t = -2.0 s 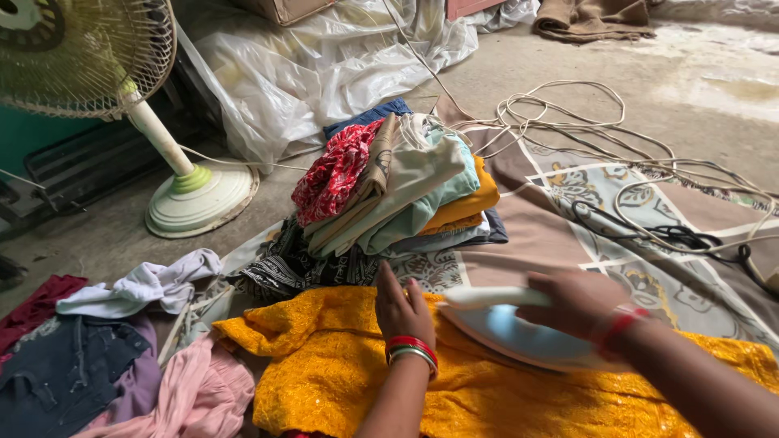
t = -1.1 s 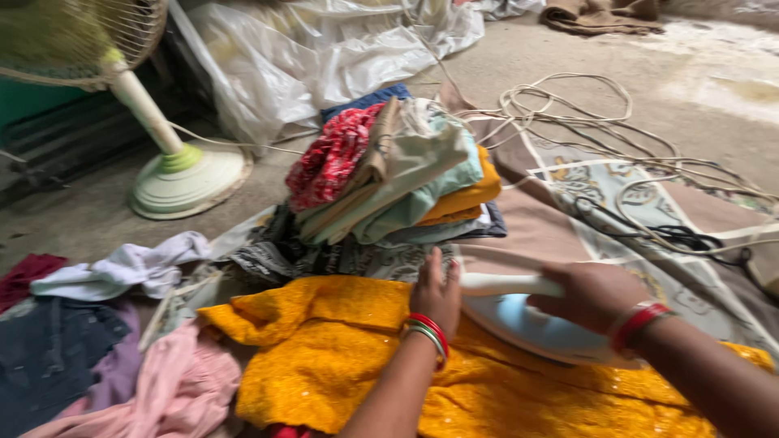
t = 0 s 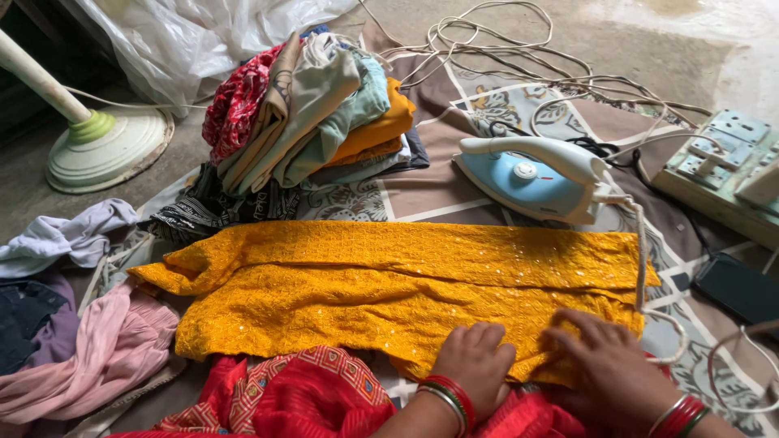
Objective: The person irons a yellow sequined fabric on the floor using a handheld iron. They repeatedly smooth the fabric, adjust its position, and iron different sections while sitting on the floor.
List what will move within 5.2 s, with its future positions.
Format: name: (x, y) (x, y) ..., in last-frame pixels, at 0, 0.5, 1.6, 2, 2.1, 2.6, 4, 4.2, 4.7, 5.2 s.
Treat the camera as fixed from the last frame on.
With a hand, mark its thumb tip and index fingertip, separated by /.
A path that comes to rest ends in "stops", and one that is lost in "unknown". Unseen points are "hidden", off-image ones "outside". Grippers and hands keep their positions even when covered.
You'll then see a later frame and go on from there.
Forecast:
yellow sequined fabric: (408, 292) (402, 293) (419, 280) (419, 282) (417, 278) (403, 270) (400, 269) (406, 268) (390, 265) (390, 265)
left hand: (510, 385)/(506, 353) (497, 372)/(496, 370) (194, 335)/(213, 314) (227, 256)/(228, 249) (232, 265)/(229, 258) (298, 263)/(290, 250) (427, 300)/(423, 262) (428, 299)/(424, 260) (436, 295)/(428, 257) (435, 289)/(426, 250)
right hand: (556, 391)/(547, 329) (641, 380)/(626, 362) (627, 296)/(628, 288) (637, 271)/(646, 271) (627, 280)/(636, 280) (593, 276)/(604, 250) (636, 326)/(648, 319) (654, 316)/(667, 308) (502, 232)/(524, 195) (522, 163)/(546, 147)

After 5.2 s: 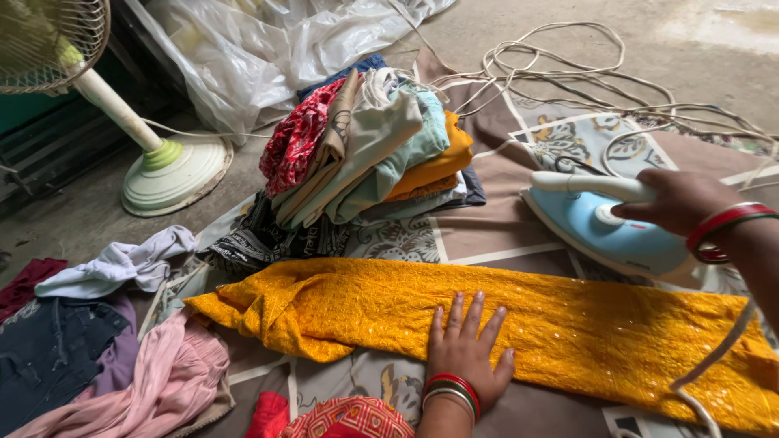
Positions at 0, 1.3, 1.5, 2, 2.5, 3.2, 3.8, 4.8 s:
blue and white iron: (611, 226) (556, 372) (499, 358) (469, 355) (446, 343) (448, 340) (467, 352) (465, 346)
yellow sequined fabric: (481, 326) (481, 326) (423, 317) (428, 311) (486, 309) (501, 300) (476, 313) (462, 316)
left hand: (508, 352)/(498, 306) (326, 318)/(317, 292) (282, 328)/(280, 312) (257, 321)/(248, 324) (225, 240)/(198, 241) (221, 259)/(222, 245) (253, 333)/(231, 332) (247, 319)/(205, 327)
right hand: (614, 216)/(641, 198) (534, 362)/(532, 329) (478, 355)/(480, 327) (447, 346)/(450, 317) (428, 337)/(429, 313) (426, 337)/(427, 315) (449, 347)/(449, 319) (446, 343)/(448, 311)

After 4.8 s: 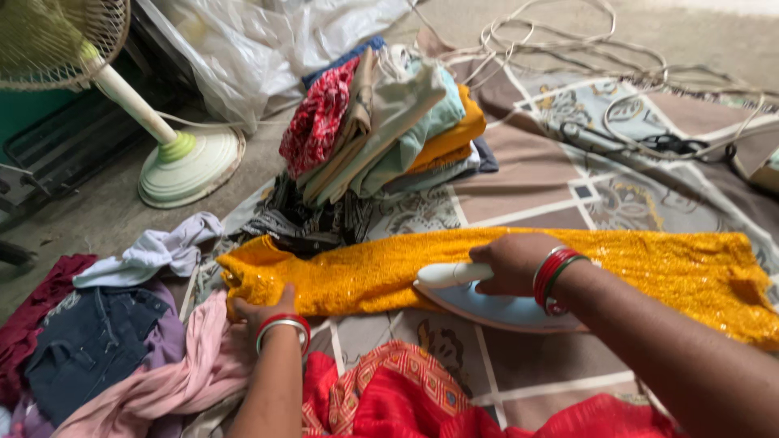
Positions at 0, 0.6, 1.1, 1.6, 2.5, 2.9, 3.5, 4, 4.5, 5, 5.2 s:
blue and white iron: (497, 296) (417, 304) (588, 296) (580, 285) (625, 184) (625, 184) (625, 184) (625, 184) (650, 205) (619, 224) (552, 331)
yellow sequined fabric: (493, 268) (498, 267) (498, 267) (498, 267) (498, 267) (476, 276) (548, 338) (527, 336) (527, 336) (523, 337) (531, 339)
left hand: (280, 291)/(241, 301) (291, 299)/(267, 264) (451, 330)/(440, 277) (452, 314)/(443, 278) (526, 329)/(527, 283) (506, 304)/(523, 277) (690, 427)/(685, 366) (446, 321)/(426, 285) (411, 318)/(404, 285) (335, 323)/(297, 308) (337, 322)/(311, 318)
right hand: (479, 293)/(478, 266) (400, 302)/(398, 280) (575, 289)/(573, 263) (618, 281)/(597, 244) (633, 246)/(649, 216) (687, 276)/(748, 270) outside (562, 342)/(558, 290) (598, 221)/(602, 185) (612, 222)/(628, 206) (552, 319)/(558, 294)

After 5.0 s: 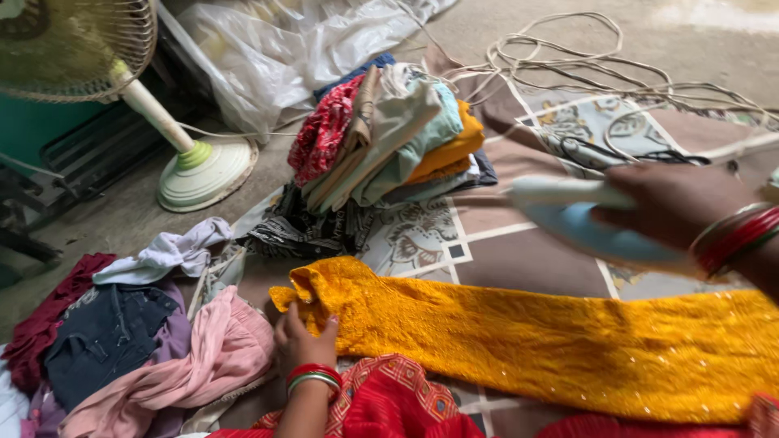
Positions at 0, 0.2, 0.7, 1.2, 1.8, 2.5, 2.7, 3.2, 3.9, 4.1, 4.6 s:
blue and white iron: (609, 225) (537, 327) (424, 339) (432, 348) (434, 344) (454, 352) (419, 347) (517, 347) (510, 307) (457, 291) (490, 300)
yellow sequined fabric: (523, 341) (531, 343) (538, 329) (526, 325) (509, 323) (427, 342) stops
left hand: (337, 320)/(300, 305) (339, 320)/(315, 315) (317, 308)/(310, 301) (310, 323)/(305, 303) (306, 326)/(302, 313) (341, 291)/(350, 274) (327, 294)/(338, 271) (344, 300)/(355, 288) (340, 294)/(350, 282) (347, 289)/(353, 278) (339, 285)/(328, 276)
right hand: (601, 224)/(618, 208) (537, 316)/(545, 292) (406, 341)/(418, 319) (415, 349)/(426, 326) (419, 346)/(430, 323) (440, 355)/(451, 331) (405, 348)/(420, 330) (507, 346)/(513, 320) (490, 291)/(498, 275) (439, 277)/(450, 260) (466, 282)/(477, 265)

